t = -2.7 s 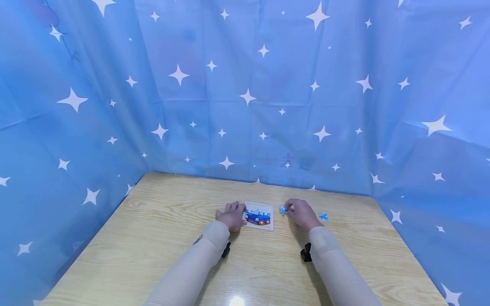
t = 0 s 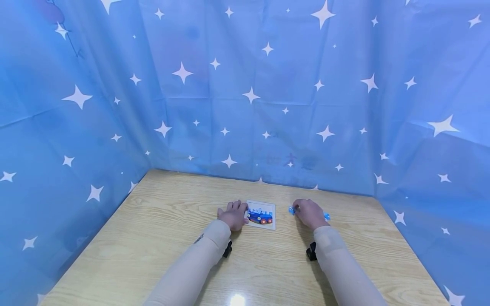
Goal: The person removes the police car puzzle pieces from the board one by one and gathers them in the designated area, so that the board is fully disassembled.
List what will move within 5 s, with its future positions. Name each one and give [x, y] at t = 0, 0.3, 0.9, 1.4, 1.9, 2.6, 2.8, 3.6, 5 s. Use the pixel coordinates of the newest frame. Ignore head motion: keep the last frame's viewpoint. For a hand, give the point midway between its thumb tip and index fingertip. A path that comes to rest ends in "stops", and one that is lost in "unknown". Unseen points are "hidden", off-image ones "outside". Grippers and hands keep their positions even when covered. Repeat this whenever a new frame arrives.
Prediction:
right hand: [301, 211] [298, 208] [276, 219] [276, 218] stops

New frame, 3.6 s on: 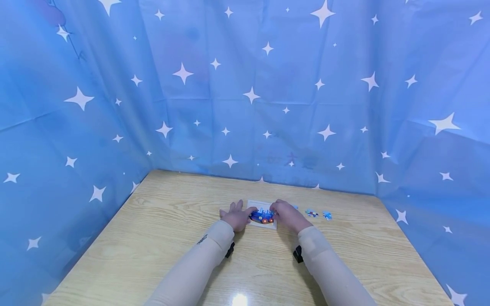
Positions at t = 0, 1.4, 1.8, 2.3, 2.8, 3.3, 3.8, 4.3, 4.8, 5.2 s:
blue puzzle piece with car hood: [269, 213] [269, 213] [269, 212] [274, 210] [288, 210] [300, 215] [310, 219] [321, 222] [327, 226] [328, 228]
right hand: [278, 216] [277, 214] [276, 214] [282, 212] [295, 212] [307, 217] [319, 221] [328, 224] [335, 228] [337, 229]

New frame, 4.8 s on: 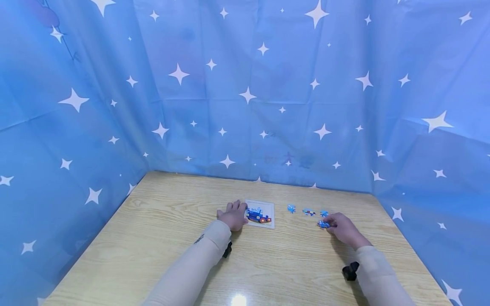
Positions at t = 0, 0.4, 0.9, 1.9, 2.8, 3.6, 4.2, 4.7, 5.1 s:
right hand: [332, 226] [334, 228] [335, 228] [336, 228] [276, 212] [265, 212] stops

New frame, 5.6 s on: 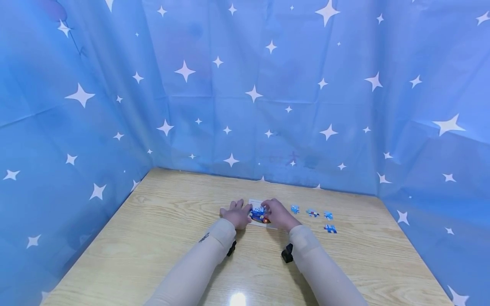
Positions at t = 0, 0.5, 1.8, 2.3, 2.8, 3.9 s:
blue puzzle piece with car windshield: [261, 212] [267, 211] [286, 217] [297, 221] [306, 222] [315, 224]
right hand: [269, 211] [274, 210] [294, 217] [304, 220] [314, 222] [322, 225]

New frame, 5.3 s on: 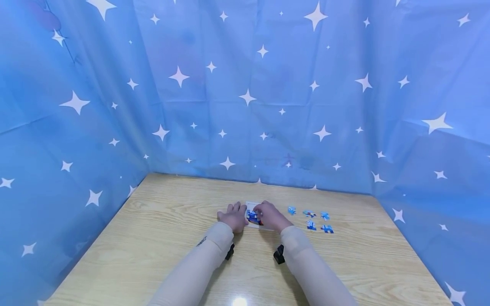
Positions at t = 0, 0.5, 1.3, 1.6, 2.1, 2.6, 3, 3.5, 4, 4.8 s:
blue puzzle piece with car rear: [251, 214] [251, 213] [252, 213] [251, 214] [251, 213] [254, 213] [264, 211] [280, 215] [290, 220] [293, 221]
right hand: [261, 214] [260, 213] [259, 213] [259, 214] [259, 214] [262, 214] [272, 214] [289, 217] [297, 223] [301, 223]

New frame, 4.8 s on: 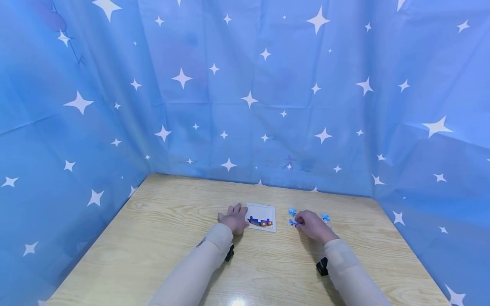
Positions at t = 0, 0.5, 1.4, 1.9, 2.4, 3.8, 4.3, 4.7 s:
right hand: [302, 224] [290, 220] [276, 227] stops

